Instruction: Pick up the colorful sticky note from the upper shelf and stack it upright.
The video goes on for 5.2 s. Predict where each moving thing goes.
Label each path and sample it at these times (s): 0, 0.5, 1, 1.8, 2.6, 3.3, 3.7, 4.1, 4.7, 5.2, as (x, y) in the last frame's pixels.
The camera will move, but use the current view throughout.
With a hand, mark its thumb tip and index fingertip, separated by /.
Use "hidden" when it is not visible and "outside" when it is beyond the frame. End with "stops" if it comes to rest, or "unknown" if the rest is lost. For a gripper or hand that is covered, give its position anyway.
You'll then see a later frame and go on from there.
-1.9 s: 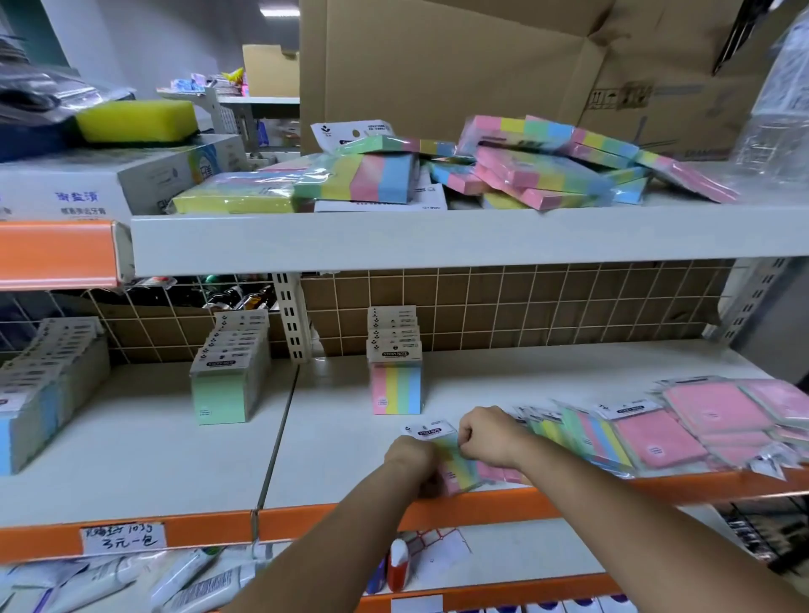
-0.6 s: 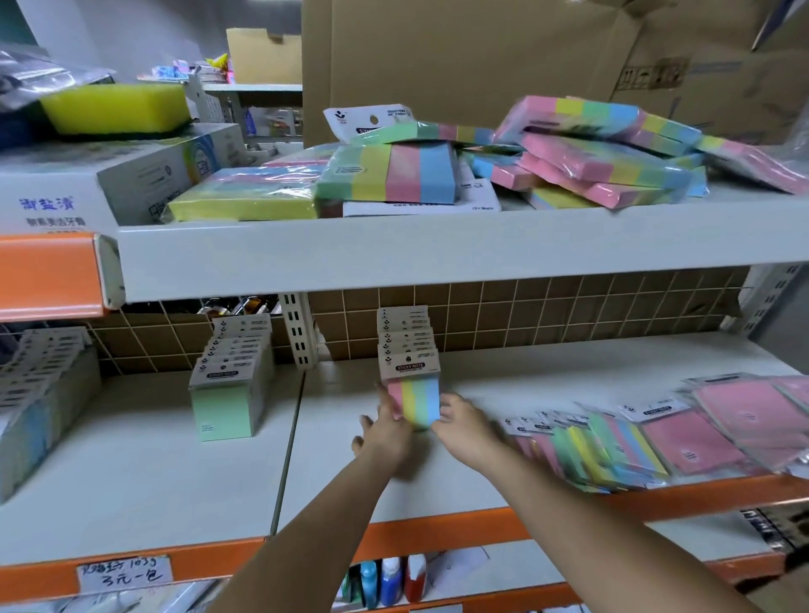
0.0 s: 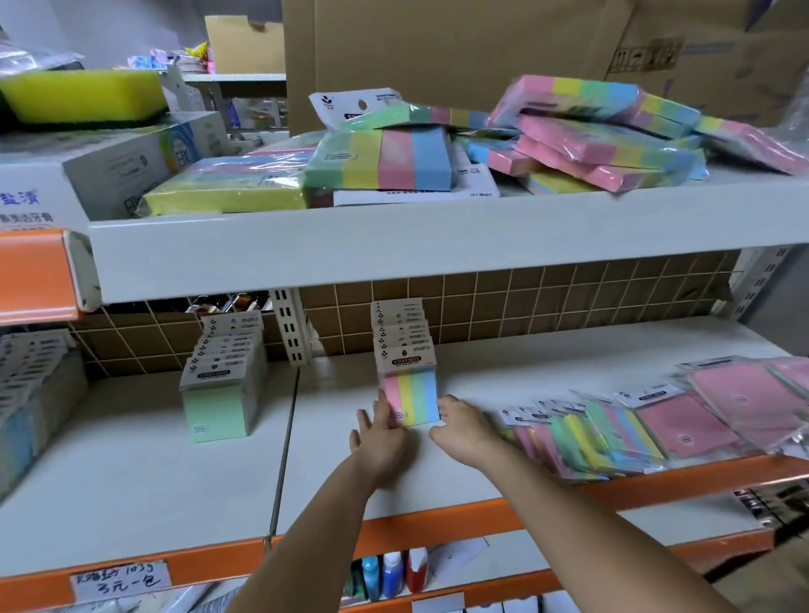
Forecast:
colorful striped sticky note pack: (623, 434) (623, 434) (623, 434) (620, 422) (509, 386) (411, 392) stops
colorful striped sticky note pack: hidden hidden hidden hidden hidden (623, 436) (623, 436) (623, 436) (612, 439) (603, 441)
left hand: (395, 432)/(382, 388) (402, 435)/(383, 390) (412, 416)/(360, 393) (604, 428)/(599, 430) (499, 416)/(489, 394) (415, 425)/(393, 397) (413, 435)/(398, 404) (421, 428)/(387, 397) (523, 409)/(518, 398) (577, 428)/(573, 412)
right hand: (435, 431)/(432, 412) (441, 427)/(436, 412) (437, 432)/(437, 405) (612, 408)/(624, 408) (527, 401)/(521, 382) (420, 419)/(426, 381) (433, 427)/(438, 388) (435, 425)/(443, 384) (542, 403)/(545, 397) (592, 434)/(617, 434)

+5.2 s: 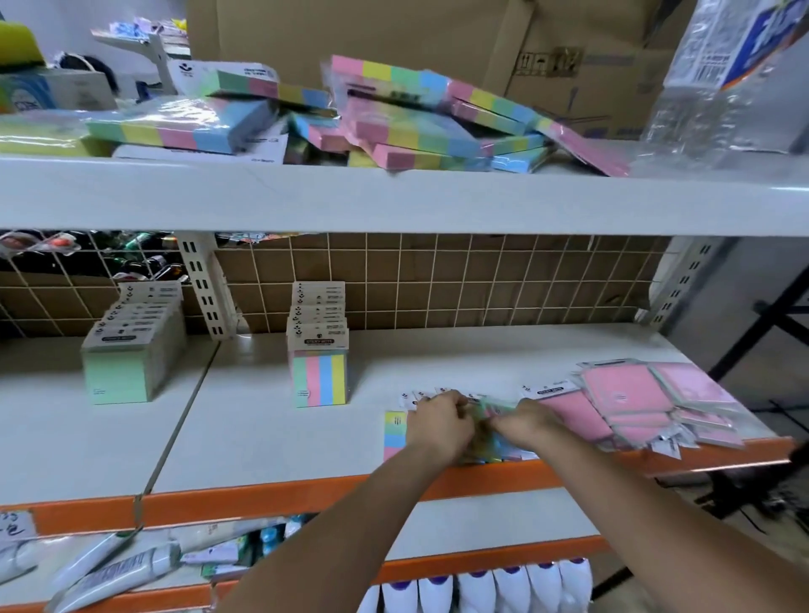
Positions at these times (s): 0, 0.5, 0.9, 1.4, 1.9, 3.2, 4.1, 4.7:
colorful striped sticky note pack: (487, 427) (466, 409) (401, 400) (346, 394) (318, 380) (314, 373) (318, 381) (318, 381)
colorful striped sticky note pack: hidden hidden hidden (474, 421) (474, 421) (474, 421) (471, 430) (405, 381)
left hand: (460, 412)/(464, 398) (447, 379)/(437, 380) (387, 388)/(396, 380) (325, 396)/(339, 367) (301, 372)/(285, 366) (316, 388)/(297, 383) (446, 437)/(451, 422) (389, 409)/(379, 385)
right hand: (479, 420)/(509, 423) (461, 407)/(485, 385) (406, 431)/(393, 364) (371, 401)/(377, 375) (339, 391)/(346, 369) (365, 381)/(369, 369) (476, 423)/(500, 427) (426, 393)/(431, 370)

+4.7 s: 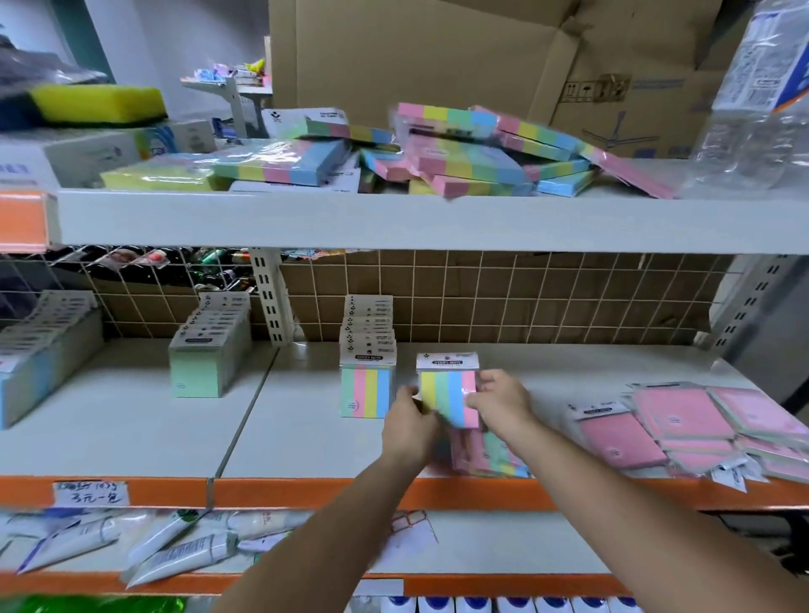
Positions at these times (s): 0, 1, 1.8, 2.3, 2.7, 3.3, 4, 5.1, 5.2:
colorful striped sticky note pack: (447, 391) (364, 393) (365, 391) (363, 392) (363, 392) (363, 392) hidden hidden hidden
colorful striped sticky note pack: (504, 455) (504, 455) (504, 455) (504, 455) (509, 442) (431, 403) (367, 397) stops
left hand: (431, 417)/(422, 394) (342, 411)/(336, 394) (344, 407)/(330, 402) (450, 403)/(444, 404) (485, 439)/(494, 441) (415, 417)/(408, 391) (350, 406)/(342, 396) (349, 409)/(340, 399) (353, 412)/(338, 401)
right hand: (468, 404)/(472, 382) (387, 414)/(399, 396) (384, 410)/(400, 394) (487, 408)/(490, 408) (505, 432)/(528, 437) (432, 416)/(450, 405) (381, 413)/(395, 393) stops

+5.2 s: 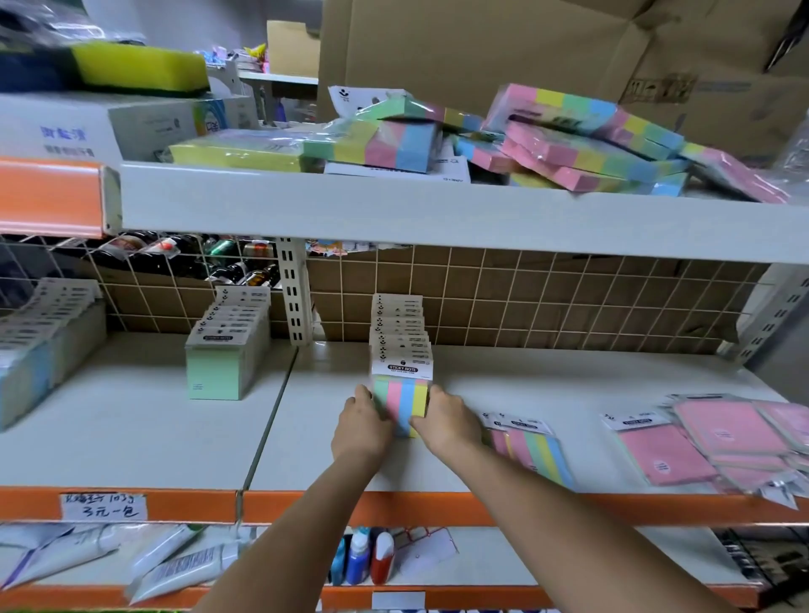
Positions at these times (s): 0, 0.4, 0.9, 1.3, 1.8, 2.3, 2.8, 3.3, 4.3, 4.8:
colorful striped sticky note pack: (540, 455) (540, 455) (540, 455) (542, 456) (500, 413) (413, 413) (403, 409) (403, 407) (410, 407) (410, 407)
left hand: (389, 419)/(372, 407) (391, 403)/(370, 390) (489, 411)/(481, 411) (514, 442)/(508, 451) (474, 420)/(461, 402) (386, 400)/(378, 405) (382, 420)/(361, 407) (394, 430)/(374, 407) (483, 445)/(479, 449) (495, 446)/(488, 458)
right hand: (417, 416)/(429, 396) (435, 408)/(441, 399) (546, 421)/(557, 431) (541, 441)/(565, 458) (496, 406)/(522, 405) (427, 417)/(437, 404) (424, 411)/(432, 397) (413, 417)/(429, 417) (529, 427)/(539, 429) (524, 444)/(536, 438)

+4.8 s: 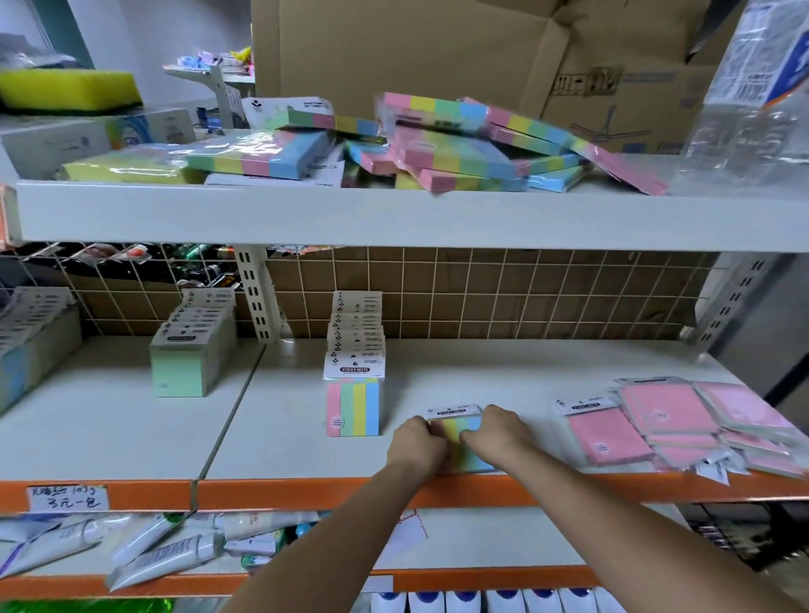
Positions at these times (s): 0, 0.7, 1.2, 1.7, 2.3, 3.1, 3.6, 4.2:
colorful striped sticky note pack: (458, 440) (388, 412) (353, 407) stops
colorful striped sticky note pack: hidden (420, 439) (420, 439) (420, 439) (420, 439) (434, 439) (439, 433) (453, 442)
left hand: (443, 432)/(436, 444) (370, 410)/(366, 409) (333, 408)/(330, 403) (342, 428)/(324, 418) (341, 414)/(301, 381) (433, 453)/(425, 454) (433, 453)/(409, 421) (429, 435)/(417, 432)
right hand: (469, 430)/(483, 424) (392, 412)/(417, 395) (365, 413)/(382, 394) (360, 428)/(385, 410) (369, 412)/(392, 406) (450, 443)/(472, 428) (446, 426)/(454, 414) (447, 421)/(436, 403)

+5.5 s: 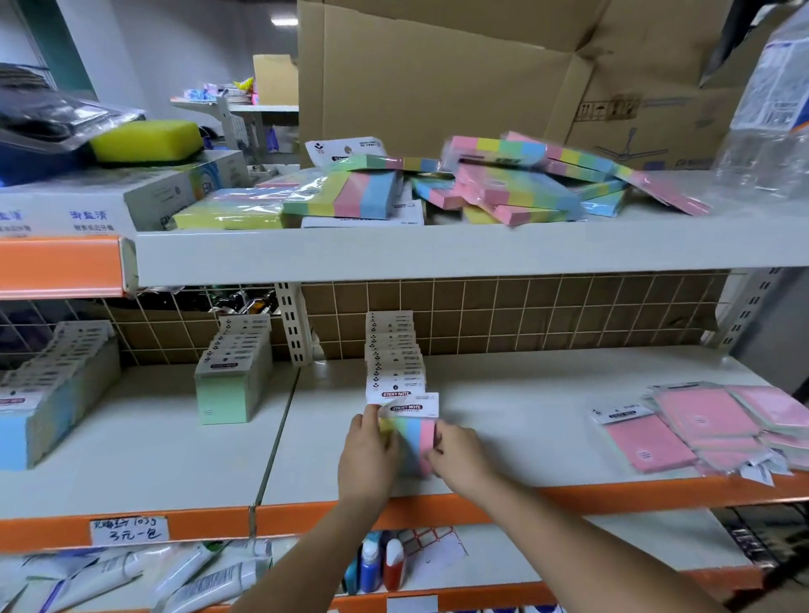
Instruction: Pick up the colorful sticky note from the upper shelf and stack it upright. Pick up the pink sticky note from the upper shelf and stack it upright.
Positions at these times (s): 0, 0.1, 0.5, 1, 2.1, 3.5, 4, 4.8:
colorful striped sticky note pack: (410, 439) (407, 435) (400, 433) (396, 434) (396, 427) (400, 436) stops
pink sticky note pack: (646, 440) (646, 440) (646, 440) (646, 440) (646, 440) (639, 429) (620, 431) (600, 401)
left hand: (391, 431)/(386, 406) (387, 430)/(379, 406) (378, 449)/(366, 425) (374, 451)/(371, 440) (414, 452)/(357, 423) (624, 445)/(618, 452) (611, 456)/(618, 447) (605, 426)/(589, 405)
right hand: (428, 453)/(425, 441) (426, 448)/(423, 429) (430, 451)/(429, 444) (421, 448)/(427, 451) (457, 459)/(454, 437) (634, 455)/(617, 432) (641, 455)/(630, 420) (628, 410)/(627, 401)

